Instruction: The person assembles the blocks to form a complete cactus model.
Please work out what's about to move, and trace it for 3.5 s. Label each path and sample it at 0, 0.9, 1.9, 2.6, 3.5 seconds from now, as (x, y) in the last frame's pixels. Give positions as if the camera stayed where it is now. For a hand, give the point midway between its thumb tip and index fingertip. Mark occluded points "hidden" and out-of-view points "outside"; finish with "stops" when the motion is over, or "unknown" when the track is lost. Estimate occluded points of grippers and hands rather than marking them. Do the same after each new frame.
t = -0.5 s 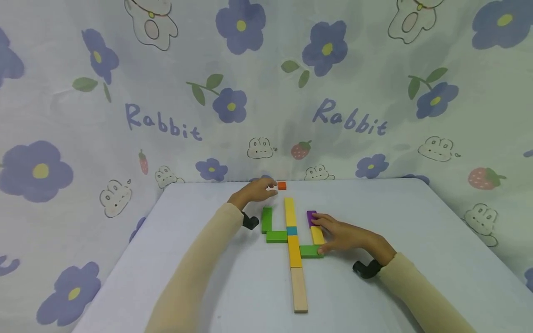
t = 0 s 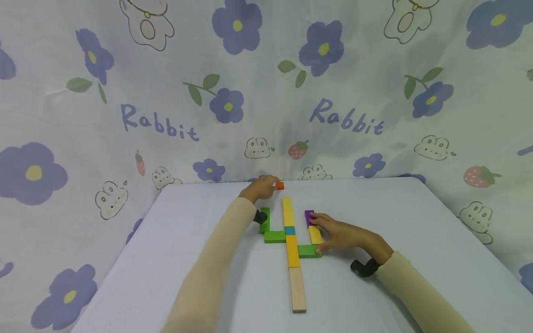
left hand: (273, 186) (274, 192) (283, 194) stops

